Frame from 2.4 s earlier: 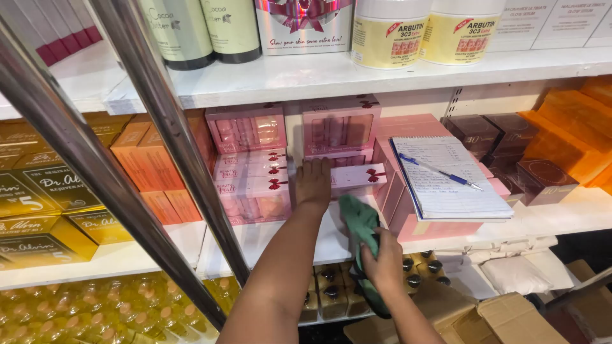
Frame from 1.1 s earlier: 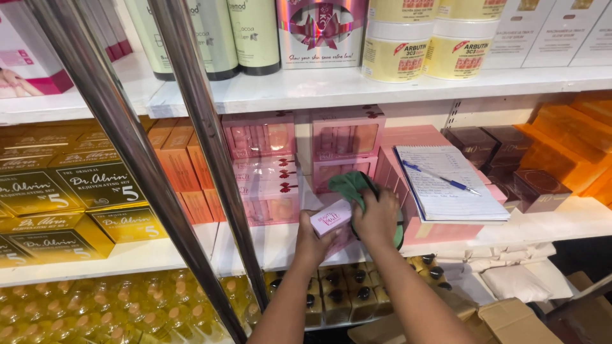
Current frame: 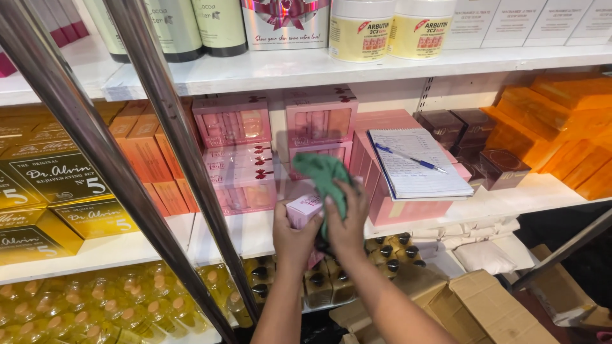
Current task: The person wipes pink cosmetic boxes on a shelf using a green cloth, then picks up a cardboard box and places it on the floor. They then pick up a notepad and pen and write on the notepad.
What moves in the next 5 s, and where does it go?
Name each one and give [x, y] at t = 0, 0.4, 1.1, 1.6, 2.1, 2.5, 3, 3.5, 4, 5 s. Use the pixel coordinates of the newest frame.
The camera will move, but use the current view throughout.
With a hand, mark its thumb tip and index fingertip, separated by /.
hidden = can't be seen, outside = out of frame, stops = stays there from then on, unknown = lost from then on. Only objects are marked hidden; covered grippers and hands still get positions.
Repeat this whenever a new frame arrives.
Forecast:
green cleaning cloth: [325, 182] [321, 168] [367, 184] [393, 183] [355, 200] [371, 157] [327, 232] [335, 231] [347, 222] [353, 184]
pink cosmetic set box: [311, 212] [289, 168] [296, 181] [329, 155] [327, 147] [305, 161] [312, 152] [328, 175] [296, 165] [308, 156]
left hand: [320, 213]/[302, 204] [280, 175]/[259, 170] [268, 162]/[254, 155] [289, 161]/[271, 158] [303, 168]/[283, 165] [268, 178]/[273, 177] [270, 166]/[275, 166] [282, 184]/[294, 187] [260, 177]/[259, 169] [280, 172]/[258, 163]
right hand: [327, 201]/[335, 183] [319, 212]/[329, 182] [352, 165]/[351, 145] [400, 139]/[383, 139] [336, 179]/[362, 164] [412, 123]/[368, 112] [346, 184]/[329, 188] [362, 157]/[348, 162] [367, 174]/[351, 178] [345, 170]/[344, 154]

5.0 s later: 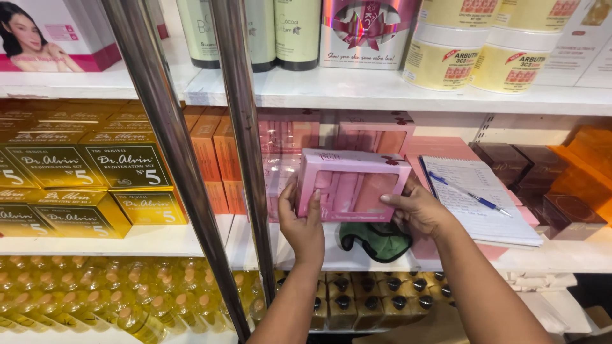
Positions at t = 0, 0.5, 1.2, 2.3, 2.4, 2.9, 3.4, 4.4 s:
pink cosmetic set box: [352, 186] [288, 183] [277, 184] [287, 196] stops
pink cosmetic set box: [375, 136] [375, 136] [375, 136] [388, 134] [391, 134] [398, 134] [405, 147] [426, 175]
left hand: [316, 192]/[295, 179] [324, 201]/[296, 174] [316, 208]/[298, 175] [367, 192]/[351, 158] [375, 189]/[364, 151] [360, 158]/[363, 120] [361, 149]/[367, 128] [364, 200]/[340, 165]
right hand: [381, 197]/[382, 179] [325, 152]/[335, 133] [300, 151]/[325, 123] [373, 157]/[388, 122] [372, 160]/[390, 121] [385, 174]/[401, 130] [388, 187]/[401, 143] [434, 176]/[445, 142]

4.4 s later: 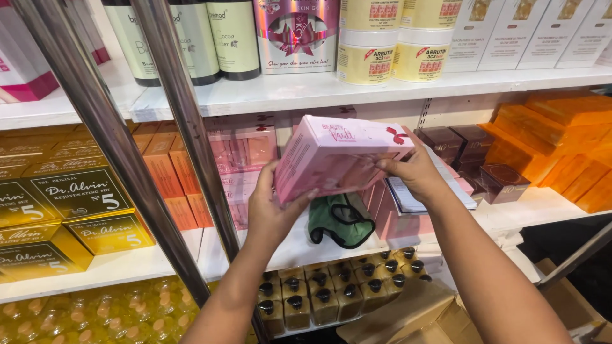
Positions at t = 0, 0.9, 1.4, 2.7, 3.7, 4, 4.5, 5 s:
green cleaning cloth: [339, 222] [343, 237] [335, 239] [299, 179] [333, 176] [356, 186] [355, 184] [387, 229]
pink cosmetic set box: [342, 159] [304, 196] [297, 200] [326, 199] [312, 208] [314, 205] [315, 180] [337, 209]
left hand: [315, 193]/[290, 165] [280, 213]/[270, 200] [284, 221]/[262, 205] [313, 228]/[292, 198] [310, 220]/[296, 194] [304, 220]/[287, 199] [308, 211]/[294, 201] [295, 218]/[286, 198]
right hand: [377, 164]/[382, 132] [329, 205]/[335, 192] [338, 253]/[348, 217] [309, 200]/[316, 168] [349, 174]/[363, 153] [366, 183]/[380, 170] [335, 201]/[374, 188] [390, 188]/[377, 184]

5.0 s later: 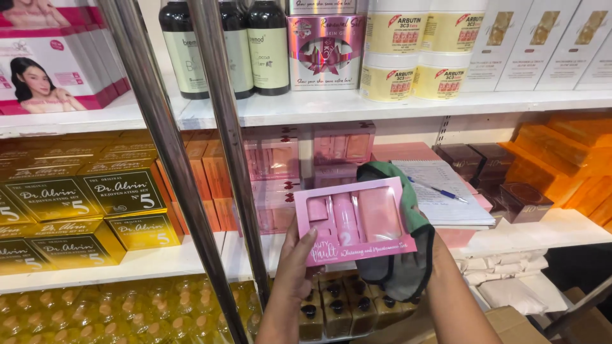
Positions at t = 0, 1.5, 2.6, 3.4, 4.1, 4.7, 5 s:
green cleaning cloth: [402, 244] [375, 239] [378, 202] [304, 171] stops
pink cosmetic set box: [354, 222] [328, 197] [323, 223] [293, 170] [259, 156] [261, 158] [264, 159]
left hand: [313, 229]/[305, 209] [341, 209]/[284, 191] [289, 227]/[313, 221] [270, 185]/[289, 179] [301, 203]/[262, 188] [303, 210]/[265, 192] [304, 210]/[267, 191]
right hand: [406, 204]/[392, 199] [381, 210]/[365, 191] [380, 183]/[381, 173] [324, 176]/[325, 160] [279, 171]/[290, 148] [286, 181]/[301, 182] [286, 182]/[301, 182]

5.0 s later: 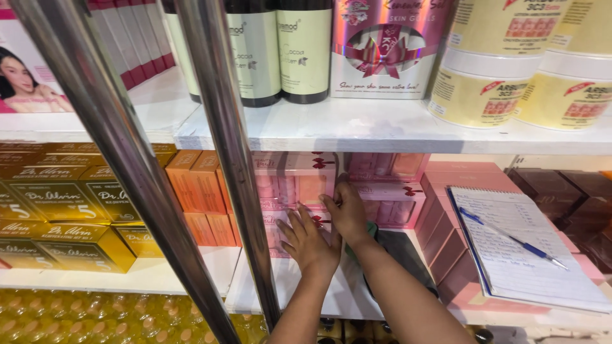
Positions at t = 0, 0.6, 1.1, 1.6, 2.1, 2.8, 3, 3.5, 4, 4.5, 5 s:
green cleaning cloth: [397, 256] [405, 282] [403, 263] [417, 257] [416, 262] [453, 278] [375, 283] [417, 273] [404, 284] [366, 303] [432, 251]
pink cosmetic set box: [296, 182] [325, 213] stops
pink cosmetic set box: [384, 204] [384, 204] [384, 204] [407, 216] [422, 245] [411, 315] [415, 292] [399, 307] [392, 300] [395, 275] [394, 306]
left hand: [339, 233]/[298, 206] [386, 263]/[377, 229] [370, 221]/[372, 189] [369, 212]/[371, 195] [384, 249]/[379, 216] [386, 294]/[337, 250] [383, 285]/[359, 254] [390, 301]/[362, 279] [384, 300]/[358, 274] [363, 299]/[352, 279] [357, 279]/[341, 254]
right hand: [321, 196]/[338, 199] [383, 258]/[390, 230] [419, 272]/[427, 254] [428, 275]/[442, 258] [422, 282]/[436, 262] [448, 268]/[460, 244] [378, 297]/[376, 270] [416, 261]/[438, 240] [398, 265]/[405, 238] [363, 309]/[364, 275] [430, 245]/[449, 220]

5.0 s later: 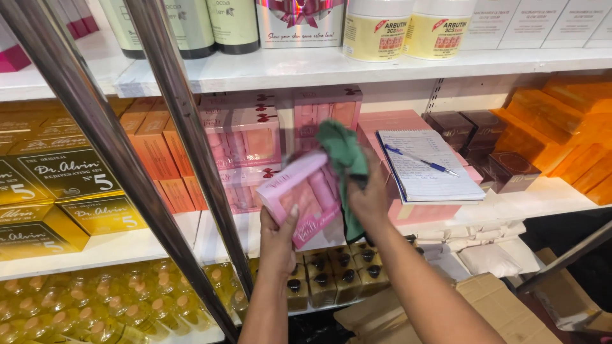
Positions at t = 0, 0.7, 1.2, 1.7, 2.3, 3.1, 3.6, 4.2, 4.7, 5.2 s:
green cleaning cloth: [344, 167] [361, 189] [340, 204] [392, 176] [335, 232] [331, 253] [350, 187] [339, 200] stops
pink cosmetic set box: [304, 196] [320, 170] [318, 155] [326, 174] [315, 152] [324, 187] [297, 179] [312, 184] [283, 205] [274, 196]
left hand: [293, 209]/[280, 195] [312, 189]/[289, 174] [306, 178]/[289, 174] [286, 197]/[292, 188] [274, 179]/[276, 173] [285, 199]/[277, 182] [286, 200]/[259, 172] [293, 203]/[268, 176] [302, 219]/[248, 204] [293, 216]/[249, 203]
right hand: [349, 171]/[362, 147] [377, 154]/[370, 147] [331, 194]/[331, 185] [413, 155]/[375, 146] [377, 161]/[338, 169] [326, 209]/[317, 204] [362, 178]/[379, 152] [339, 186]/[337, 149] [308, 206]/[311, 177] [284, 197]/[297, 169]

